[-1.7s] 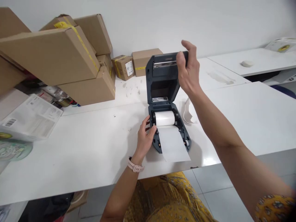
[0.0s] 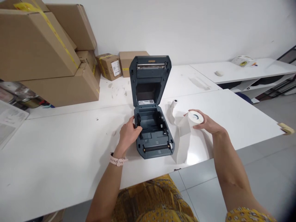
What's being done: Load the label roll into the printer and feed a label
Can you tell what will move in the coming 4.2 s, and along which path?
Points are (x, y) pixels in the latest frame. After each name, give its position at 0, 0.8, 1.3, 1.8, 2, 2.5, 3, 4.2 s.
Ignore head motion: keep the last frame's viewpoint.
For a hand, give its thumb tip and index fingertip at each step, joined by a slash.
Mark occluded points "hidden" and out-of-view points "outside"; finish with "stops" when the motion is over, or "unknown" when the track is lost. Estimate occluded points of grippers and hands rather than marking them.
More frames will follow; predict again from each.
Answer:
large white label roll: (192, 122) (184, 117) stops
small white paper roll: (174, 105) (183, 91) (150, 127) (150, 130) (146, 130) (148, 131) stops
left hand: (138, 127)/(137, 117) (138, 127)/(137, 117) (139, 127)/(138, 117) (139, 127)/(137, 117) (140, 127)/(137, 117) (146, 124)/(142, 116) (146, 124)/(142, 116) (158, 155)/(162, 153)
right hand: (191, 126)/(187, 111) (185, 94)/(179, 95) (154, 127)/(146, 127) (148, 129)/(144, 126) (153, 138)/(147, 135) (157, 152)/(146, 146) (156, 153)/(146, 147) (160, 50)/(155, 54)

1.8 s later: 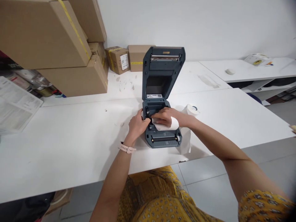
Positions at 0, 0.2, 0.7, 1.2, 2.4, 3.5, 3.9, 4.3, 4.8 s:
dark grey label printer: (159, 102) (159, 102) (160, 102) (159, 102) (159, 102) (163, 120) (165, 118) stops
left hand: (147, 119)/(145, 110) (148, 119)/(145, 110) (154, 116)/(150, 109) (154, 117)/(150, 109) (165, 145)/(170, 144) (169, 157)/(173, 158) (162, 153)/(163, 134) (158, 153)/(160, 141) (172, 145)/(171, 160)
right hand: (156, 122)/(151, 119) (161, 129)/(155, 127) (165, 143)/(155, 136) (164, 144)/(155, 137) (176, 40)/(169, 45) (174, 140)/(166, 130) (173, 142)/(170, 128) (176, 141)/(170, 128) (181, 142)/(173, 127)

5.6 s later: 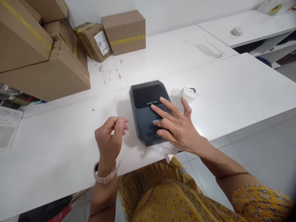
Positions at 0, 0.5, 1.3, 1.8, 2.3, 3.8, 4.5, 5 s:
dark grey label printer: (152, 112) (156, 110) (147, 93) (147, 92) (147, 91) (148, 93) (145, 92) (145, 93)
large white label roll: (189, 95) hidden hidden hidden hidden hidden (149, 107) (148, 107)
small white paper roll: (150, 115) (150, 115) (150, 115) (151, 114) hidden hidden hidden (200, 103)
left hand: (121, 120)/(128, 125) (126, 121)/(130, 107) (143, 126)/(144, 114) (136, 123)/(144, 115) (130, 119)/(140, 119) stops
right hand: (156, 132)/(155, 127) (182, 146)/(182, 109) (156, 14)/outside (145, 111)/(147, 112) unknown

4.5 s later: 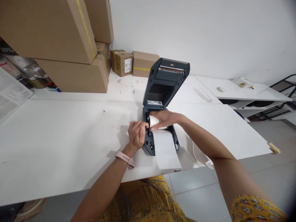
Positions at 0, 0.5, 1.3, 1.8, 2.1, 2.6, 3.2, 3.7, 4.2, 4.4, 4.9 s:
dark grey label printer: (160, 108) (159, 109) (161, 108) (161, 108) (161, 108) (161, 108) (161, 123) (157, 124) stops
left hand: (143, 125)/(149, 129) (143, 126)/(149, 129) (143, 126)/(149, 129) (157, 153)/(162, 144) (156, 153)/(162, 143) (156, 157)/(161, 148) (146, 164)/(147, 149) (159, 139)/(139, 122) (158, 143)/(142, 129) (156, 161)/(150, 169) (169, 162)/(158, 172)
right hand: (151, 130)/(149, 118) (159, 160)/(156, 138) (154, 166)/(155, 141) (155, 162)/(155, 142) (155, 159)/(154, 143) (187, 117)/(182, 101) (188, 138)/(176, 127) (177, 141)/(180, 118) (177, 140)/(177, 121) (180, 141)/(182, 123) (179, 141)/(180, 123)

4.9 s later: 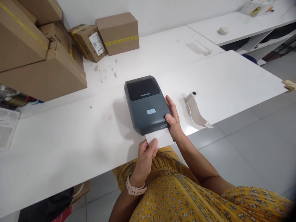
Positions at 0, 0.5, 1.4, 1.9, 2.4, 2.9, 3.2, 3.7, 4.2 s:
dark grey label printer: (147, 105) (145, 106) (151, 111) (151, 109) (148, 97) (144, 90) (144, 86) (146, 90) (144, 89)
large white label roll: (143, 100) (143, 100) (143, 100) (143, 100) (143, 100) (143, 100) (143, 100) (164, 81) (166, 86)
left hand: (159, 138)/(153, 149) (120, 120)/(125, 128) (143, 130)/(126, 104) (147, 138)/(125, 104) unknown
right hand: (165, 115)/(166, 96) (147, 126)/(144, 115) (148, 130)/(146, 115) (174, 115)/(165, 103) (168, 86)/(162, 54) (134, 28)/(137, 4) (141, 108)/(134, 95) (167, 96)/(144, 64) (166, 91)/(162, 78)

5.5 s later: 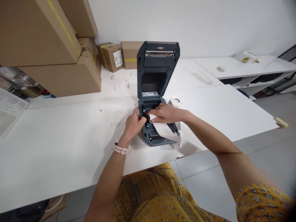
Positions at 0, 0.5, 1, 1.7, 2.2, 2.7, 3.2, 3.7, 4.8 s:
dark grey label printer: (155, 100) (155, 100) (155, 99) (155, 98) (155, 99) (162, 103) (160, 118) stops
left hand: (143, 118)/(141, 107) (143, 118)/(141, 107) (147, 115)/(142, 107) (150, 115)/(143, 106) (149, 115)/(139, 105) (175, 168)/(177, 154) (180, 177)/(186, 175) (169, 146)/(161, 161) (147, 131)/(140, 114)
right hand: (151, 120)/(147, 115) (159, 132)/(151, 128) (159, 140)/(154, 132) (160, 141)/(154, 133) (184, 107)/(182, 93) (196, 55)/(170, 62) (176, 136)/(164, 126) (179, 133)/(164, 126) (167, 137)/(165, 124)

